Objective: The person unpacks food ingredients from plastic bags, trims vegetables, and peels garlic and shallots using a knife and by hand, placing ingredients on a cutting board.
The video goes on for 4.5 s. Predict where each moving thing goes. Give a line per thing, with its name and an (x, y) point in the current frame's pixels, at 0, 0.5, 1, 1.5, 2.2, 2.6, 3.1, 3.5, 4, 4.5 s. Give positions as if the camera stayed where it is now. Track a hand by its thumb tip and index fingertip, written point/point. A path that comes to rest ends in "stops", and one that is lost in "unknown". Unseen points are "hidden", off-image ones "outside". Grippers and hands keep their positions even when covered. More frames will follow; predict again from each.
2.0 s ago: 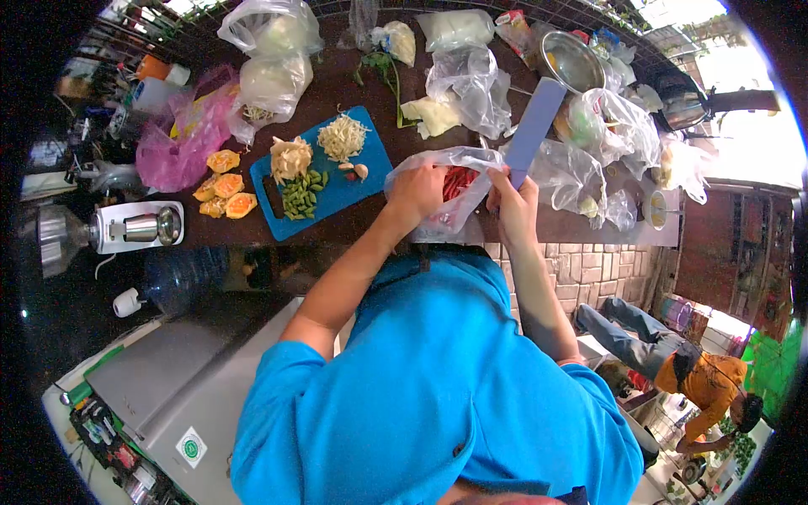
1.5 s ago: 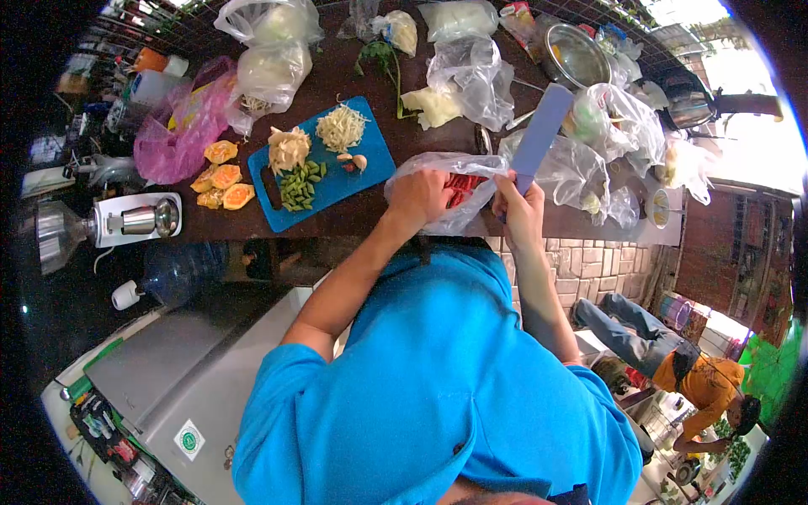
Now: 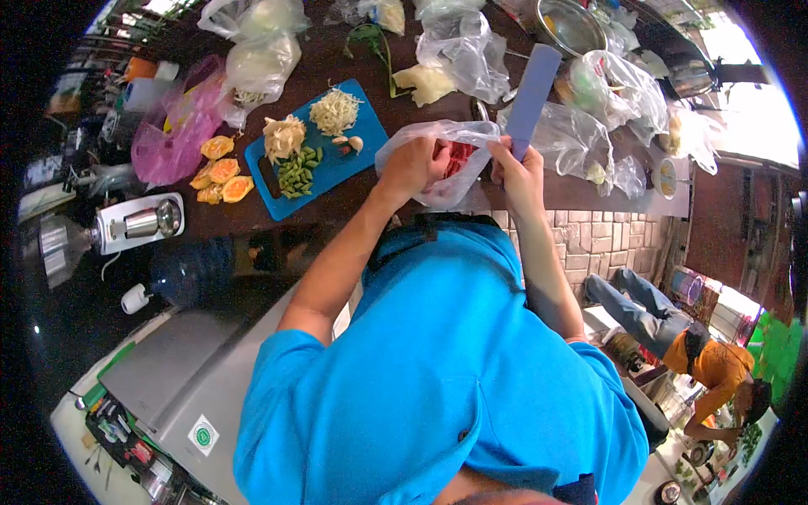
purple kitchen knife: (532, 101) (528, 100) (505, 107) (517, 117) (524, 119) (525, 107) (511, 98) (508, 94) (489, 118) (479, 114)
clear plastic bag of red chilies: (444, 162) (437, 160) (432, 163) (436, 165) (442, 165) (441, 165) (433, 162) (432, 160) (423, 154) (423, 154)
left hand: (448, 147)/(437, 144) (417, 147)/(416, 146) (414, 154)/(413, 143) (422, 173)/(426, 157) (431, 161)/(424, 144) (450, 187)/(445, 173) (427, 168)/(419, 143) (434, 185)/(437, 166) (434, 186)/(436, 148) (432, 180)/(429, 153)
right hand: (492, 145)/(495, 148) (488, 147)/(490, 148) (470, 158)/(475, 160) (480, 169)/(482, 171) (490, 168)/(490, 174) (490, 155)/(490, 162) (478, 148)/(482, 150) (476, 146)/(480, 149) (446, 177)/(450, 177) (438, 171)/(438, 167)

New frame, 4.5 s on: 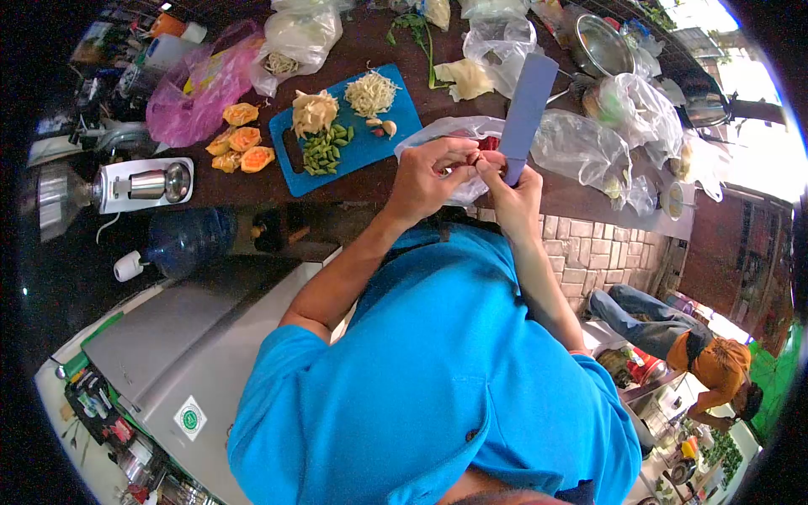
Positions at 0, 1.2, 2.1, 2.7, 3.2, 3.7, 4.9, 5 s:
purple kitchen knife: (526, 115) (569, 115) (565, 118) (514, 112) (461, 131) (555, 148) (674, 111) (685, 111)
clear plastic bag of red chilies: (454, 149) (454, 149) (454, 149) (454, 149) (454, 149) (454, 149) (582, 106) (594, 82)
small red shallot: hidden hidden hidden (464, 168) hidden hidden (365, 147) (365, 147)
left hand: (475, 171)/(475, 144) (462, 155)/(461, 132) (463, 172)/(456, 166) (468, 185)/(465, 156) (367, 145)/(367, 140) (388, 165)/(381, 138) (564, 77)/(583, 66) (572, 47)/(587, 39)
right hand: (482, 163)/(480, 160) (524, 148)/(520, 146) (524, 155)/(518, 155) (475, 167)/(470, 165) (432, 184)/(431, 184) (502, 180)/(506, 175) (615, 132)/(615, 113) (636, 124)/(638, 105)

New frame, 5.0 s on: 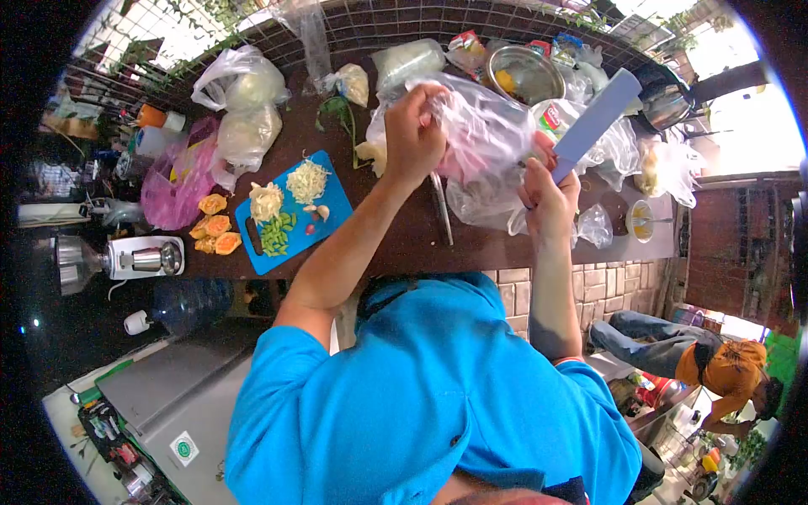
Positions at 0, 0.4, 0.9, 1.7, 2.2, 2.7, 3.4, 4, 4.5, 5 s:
purple kitchen knife: (593, 125) (609, 136) (582, 141) (346, 227) (353, 227) (340, 198) (323, 157) (315, 144) (299, 149) (254, 250)
clear plastic bag of red chilies: (477, 133) (464, 92) (464, 82) stops
garlic clove: (309, 208) (309, 208) (309, 208) (309, 208) (306, 206) (304, 203) (353, 259) (345, 259) (350, 256) (315, 257)
left hand: (430, 108)/(445, 92) (445, 85)/(446, 87) (463, 130)/(449, 84) (311, 234)/(304, 225) (307, 217)/(303, 205) (304, 208)/(304, 203) (346, 266)/(357, 262) (338, 264)/(348, 264) (343, 262)/(351, 258) (251, 247)/(248, 237)
right hand: (529, 164)/(535, 139) (560, 170)/(558, 153) (543, 183)/(537, 172) (371, 256)/(358, 226) (363, 255)/(367, 238) (354, 221)/(352, 200) (334, 190)/(312, 183) (329, 165)/(308, 149) (321, 164)/(302, 199) (266, 263)/(262, 224)

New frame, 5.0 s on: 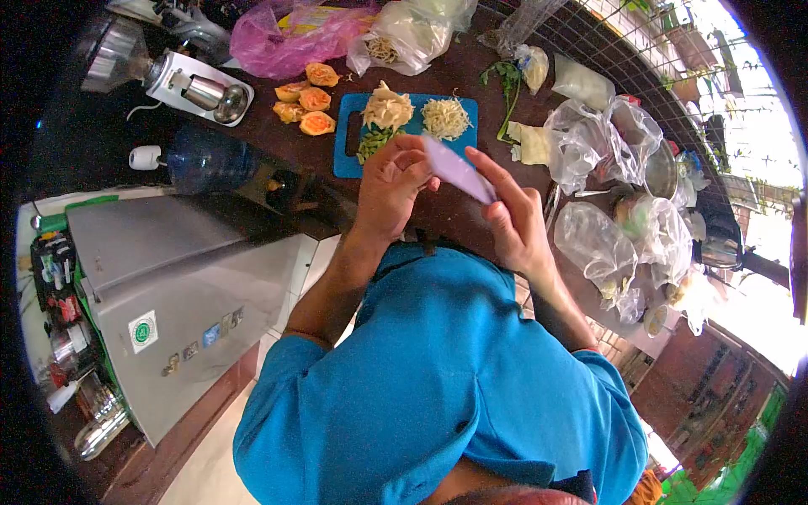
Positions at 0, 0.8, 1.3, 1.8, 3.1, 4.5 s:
purple kitchen knife: (460, 173) (407, 201) (351, 214) (358, 204) (472, 137) (492, 183)
garlic clove: (475, 211) (426, 176) hidden hidden (395, 181) (433, 196)
left hand: (433, 161)/(435, 147) (417, 181)/(419, 171) (376, 204)/(378, 192) (388, 212)/(389, 197) (400, 186)/(401, 162) (431, 196)/(436, 186)
right hand: (487, 202)/(476, 151) (433, 230)/(439, 165) (374, 248)/(387, 189) (373, 249)/(396, 209) (502, 174)/(446, 179) (503, 202)/(510, 189)

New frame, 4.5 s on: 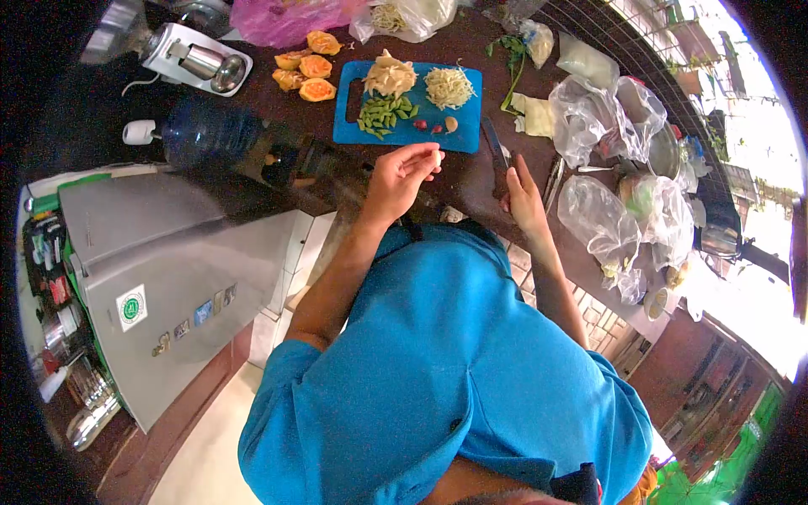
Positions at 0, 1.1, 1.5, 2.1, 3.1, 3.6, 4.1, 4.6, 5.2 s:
purple kitchen knife: (496, 151) (481, 141) (487, 146) (487, 138) (479, 143) (481, 143) (507, 143) (501, 145) (517, 166)
garlic clove: (438, 158) (461, 150) (463, 157) (457, 157) (455, 155) (456, 155) (440, 152) (431, 145) (455, 131)
left hand: (436, 157)/(440, 149) (457, 159)/(457, 138) (459, 166)/(461, 143) (444, 156)/(454, 137) (459, 168)/(435, 121) (451, 157)/(444, 116) (439, 145)/(433, 113) (440, 149)/(433, 125) (467, 125)/(473, 103)
right hand: (508, 170)/(514, 159) (508, 177)/(472, 162) (515, 183)/(479, 164) (519, 174)/(480, 160) (509, 181)/(473, 168) (509, 177)/(473, 167) (530, 166)/(499, 153) (513, 166)/(520, 148) (525, 175)/(536, 162)

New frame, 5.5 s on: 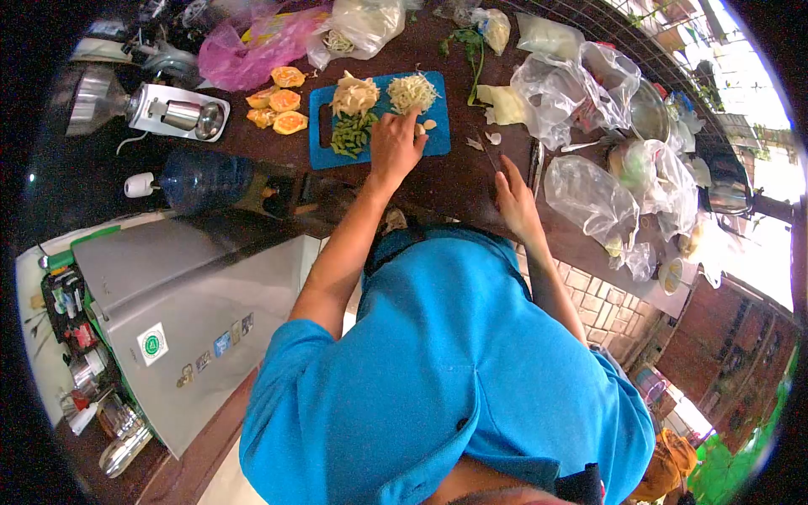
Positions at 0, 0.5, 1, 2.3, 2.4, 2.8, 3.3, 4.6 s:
purple kitchen knife: (490, 160) (443, 148) (408, 149) (398, 164) (399, 164) (396, 169) (393, 163) (373, 165)
garlic clove: (418, 130) (422, 149) hidden (387, 165) (390, 166) (386, 171) (387, 171) (364, 164)
left hand: (422, 134)/(419, 109) (433, 161)/(423, 136) (411, 161)/(403, 147) (401, 179)/(395, 150) (401, 181)/(395, 152) (400, 184)/(395, 154) (406, 180)/(399, 159) (379, 172)/(374, 144)
right hand: (499, 175)/(505, 161) (469, 174)/(460, 147) (443, 183)/(433, 153) (440, 203)/(427, 152) (440, 204)/(429, 150) (436, 207)/(423, 154) (435, 202)/(424, 157) (413, 204)/(403, 148)

